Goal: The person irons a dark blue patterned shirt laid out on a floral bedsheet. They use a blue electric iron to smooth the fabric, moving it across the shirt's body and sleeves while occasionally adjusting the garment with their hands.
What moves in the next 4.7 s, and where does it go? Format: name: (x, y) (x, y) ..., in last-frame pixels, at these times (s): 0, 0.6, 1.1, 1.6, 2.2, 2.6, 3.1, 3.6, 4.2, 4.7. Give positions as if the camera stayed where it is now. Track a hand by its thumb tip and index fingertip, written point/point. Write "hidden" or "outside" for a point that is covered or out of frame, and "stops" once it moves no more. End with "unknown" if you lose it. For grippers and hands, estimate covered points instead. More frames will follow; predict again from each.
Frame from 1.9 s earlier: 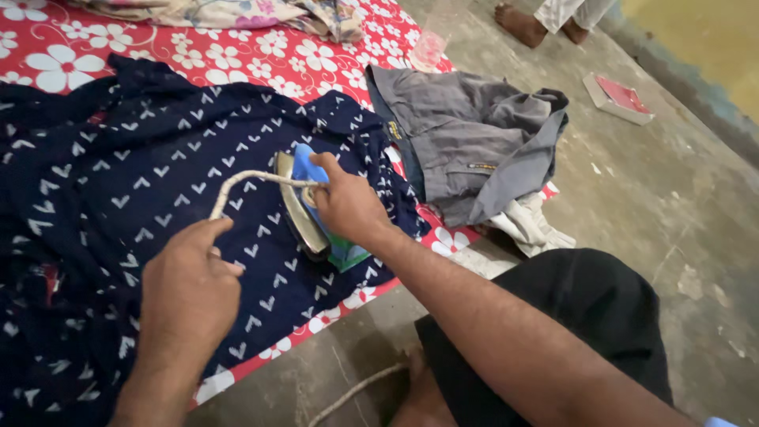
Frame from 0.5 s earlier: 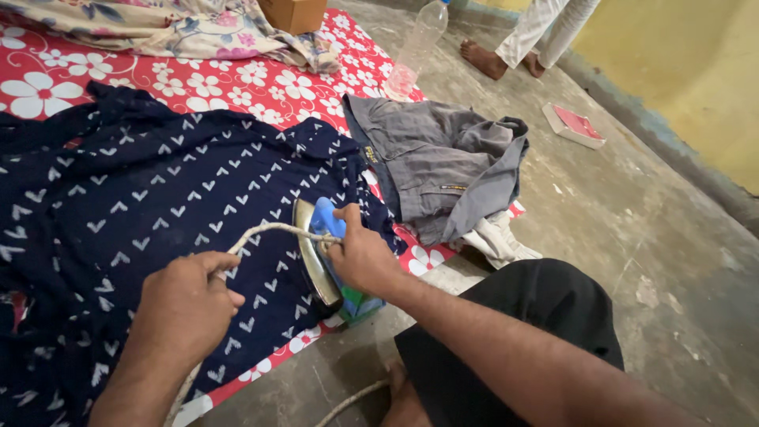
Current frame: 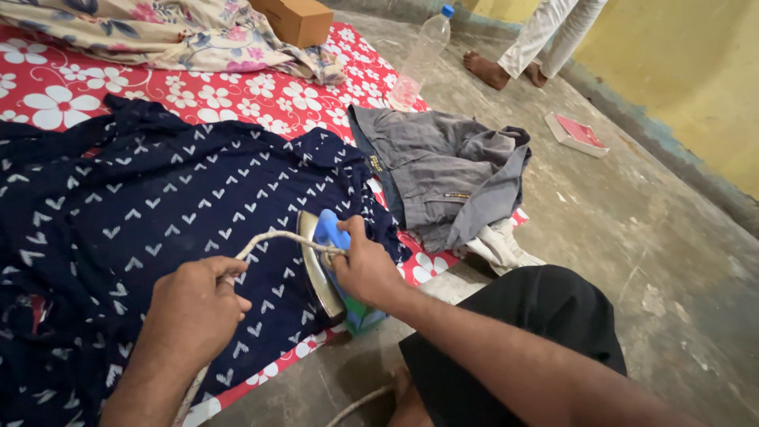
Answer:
left hand: (232, 272)/(242, 268) (234, 270)/(243, 264) (244, 279)/(250, 269) (224, 307)/(230, 292) (185, 307)/(197, 287) (193, 325)/(190, 290) (174, 321)/(156, 298) (140, 331)/(122, 307) (114, 327)/(100, 303) (105, 326)/(86, 299)
right hand: (337, 254)/(345, 225) (324, 251)/(339, 219) (328, 248)/(334, 220) (320, 253)/(321, 226) (304, 251)/(299, 221) (288, 288)/(287, 253) (261, 297)/(265, 261) (229, 293)/(233, 256) (196, 308)/(205, 271) (159, 320)/(169, 280)

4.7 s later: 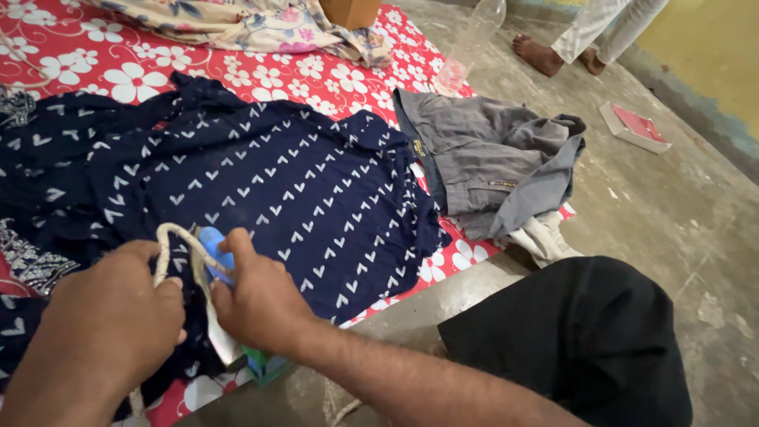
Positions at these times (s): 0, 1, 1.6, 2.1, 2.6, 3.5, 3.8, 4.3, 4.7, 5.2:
left hand: (170, 283)/(152, 258) (156, 286)/(148, 264) (165, 277)/(160, 248) (169, 246)/(175, 223) (161, 231)/(151, 197) (174, 219)/(169, 183) (177, 205)/(172, 175) (213, 216)/(225, 190) (222, 206)/(233, 194) (241, 217)/(247, 193)
right hand: (216, 282)/(225, 246) (195, 296)/(207, 260) (197, 275)/(205, 243) (209, 251)/(216, 223) (206, 219)/(211, 187) (227, 182)/(226, 153) (251, 163)/(251, 136) (288, 148)/(291, 122) (318, 149)/(319, 127) (339, 150)/(339, 127)

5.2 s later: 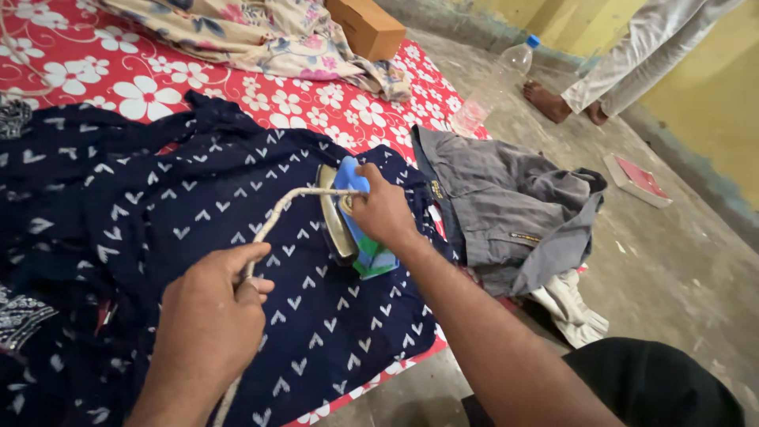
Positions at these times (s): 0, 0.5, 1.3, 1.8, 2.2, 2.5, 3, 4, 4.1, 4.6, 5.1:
left hand: (252, 279)/(261, 249) (265, 278)/(276, 252) (300, 292)/(317, 255) (333, 268)/(337, 244) (337, 279)/(353, 244) (344, 264)/(349, 248) (343, 285)/(344, 249) (350, 296)/(357, 273) (348, 298)/(355, 271) (348, 293)/(354, 275) (343, 295)/(350, 280)
right hand: (359, 195)/(360, 170) (374, 204)/(376, 179) (389, 220)/(390, 195) (388, 230)/(392, 207) (385, 231)/(392, 207) (384, 232)/(389, 206) (394, 248)/(401, 222) (401, 280)/(413, 250) (402, 279)/(412, 250) (405, 283)/(417, 251) (406, 293)/(414, 261)

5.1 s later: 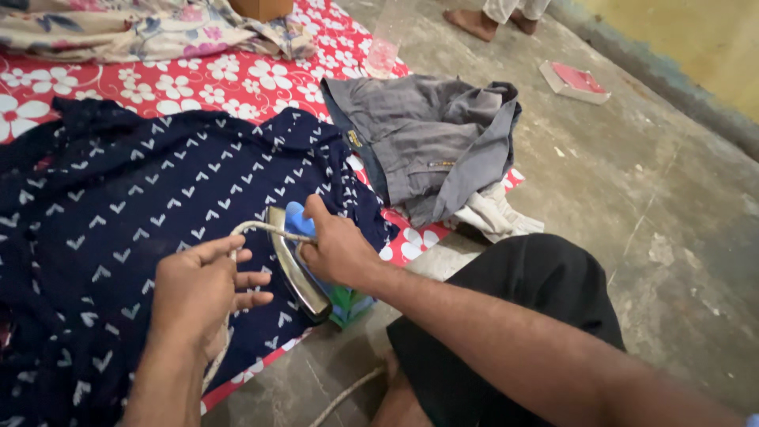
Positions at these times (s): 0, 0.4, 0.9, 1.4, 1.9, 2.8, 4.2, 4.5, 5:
left hand: (233, 258)/(244, 244) (230, 264)/(239, 250) (214, 280)/(217, 268) (180, 311)/(182, 295) (128, 346)/(141, 334) (43, 359)/(58, 341) (24, 316)/(38, 301) outside/(2, 274) (32, 280)/outside
right hand: (306, 243)/(309, 212) (299, 238)/(301, 209) (286, 248)/(284, 218) (253, 261)/(250, 227) (228, 283)/(228, 251) (148, 311)/(147, 273) (77, 330)/(86, 285) (58, 297)/(67, 254) (49, 228)/(55, 189)

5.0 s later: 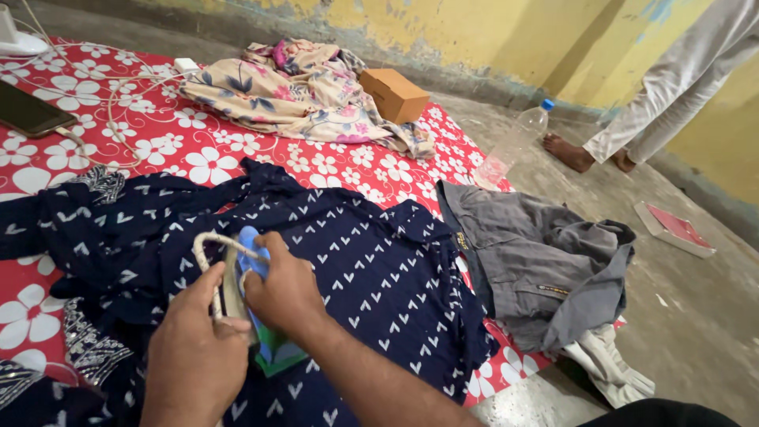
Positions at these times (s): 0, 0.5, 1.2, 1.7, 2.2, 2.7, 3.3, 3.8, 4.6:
left hand: (234, 317)/(217, 269) (230, 306)/(231, 269) (265, 303)/(270, 278) (274, 313)/(281, 277) (298, 314)/(305, 293) (300, 317)/(311, 288) (314, 320)/(324, 295) (315, 320)/(328, 300) (320, 327)/(333, 304)
right hand: (250, 272)/(260, 239) (270, 265)/(277, 234) (301, 248)/(307, 220) (328, 245)/(333, 220) (355, 244)/(361, 219) (383, 242)/(386, 217) (396, 241)/(400, 218) (404, 250)/(412, 227) (412, 289)/(419, 263)

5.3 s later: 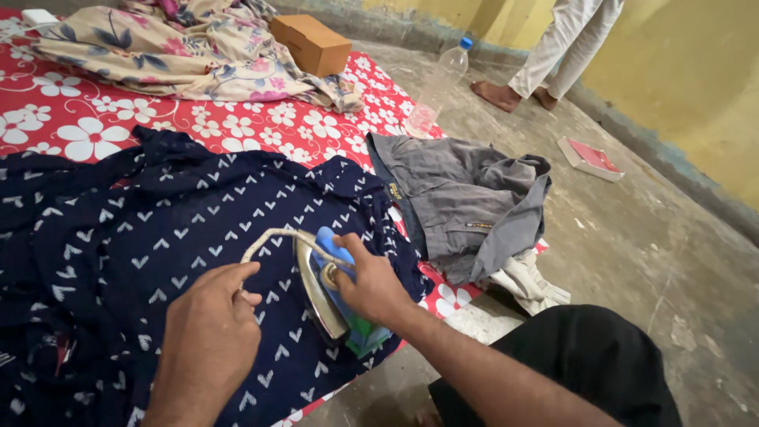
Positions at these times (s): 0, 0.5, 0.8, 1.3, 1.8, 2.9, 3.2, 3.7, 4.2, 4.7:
left hand: (241, 293)/(253, 266) (239, 295)/(248, 270) (242, 292)/(248, 268) (226, 297)/(236, 269) (219, 302)/(221, 269) (145, 294)/(151, 284) (145, 292)/(151, 287) (145, 288)/(149, 281) (146, 305)/(149, 292) (143, 309)/(144, 294)
right hand: (334, 272)/(337, 241) (314, 254)/(321, 223) (304, 260)/(313, 229) (297, 280)/(304, 247) (279, 264)/(286, 232) (215, 273)/(224, 237) (214, 287)/(220, 251) (212, 276)/(218, 242) stops

